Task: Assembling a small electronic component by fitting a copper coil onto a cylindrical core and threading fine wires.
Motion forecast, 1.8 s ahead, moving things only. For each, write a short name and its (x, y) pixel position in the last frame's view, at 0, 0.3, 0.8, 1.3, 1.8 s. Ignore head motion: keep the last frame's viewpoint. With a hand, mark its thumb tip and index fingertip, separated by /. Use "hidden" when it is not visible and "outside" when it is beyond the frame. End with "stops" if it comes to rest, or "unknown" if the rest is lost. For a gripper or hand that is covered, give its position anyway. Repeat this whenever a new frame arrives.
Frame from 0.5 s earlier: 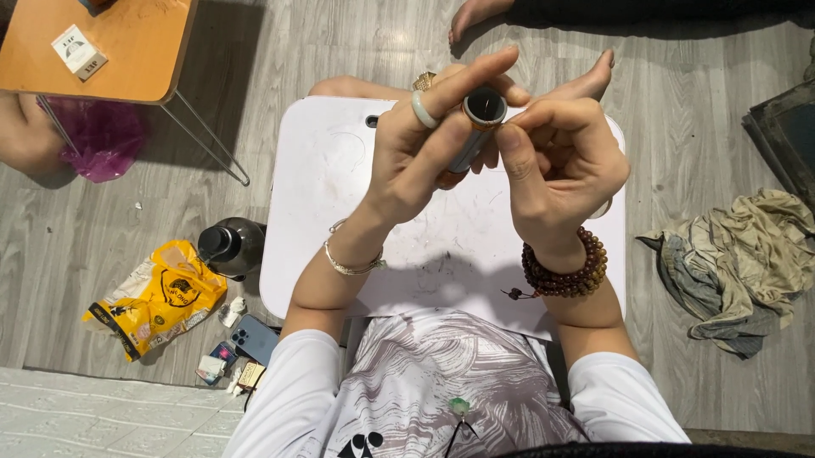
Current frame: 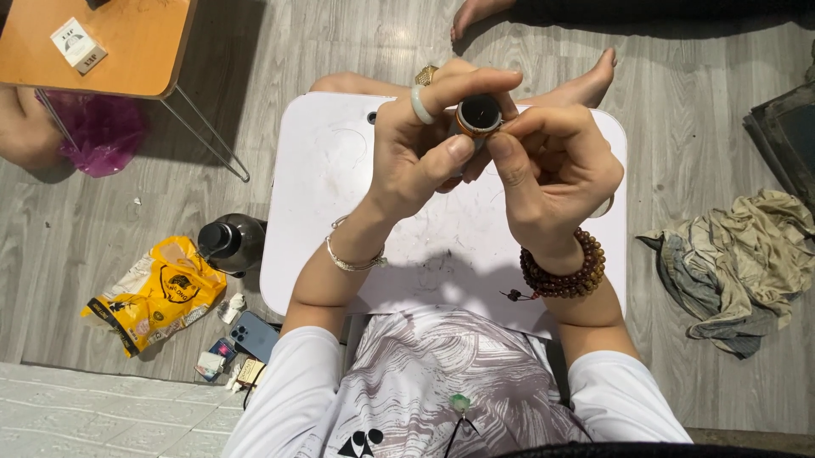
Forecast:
left hand: (471, 142)/(503, 76) (469, 150)/(508, 75) (464, 121)/(497, 57) (471, 134)/(492, 60) (480, 154)/(499, 70)
right hand: (497, 139)/(516, 133) (497, 137)/(511, 132) (503, 128)/(517, 120) (505, 127)/(518, 119) (504, 120)/(515, 119)

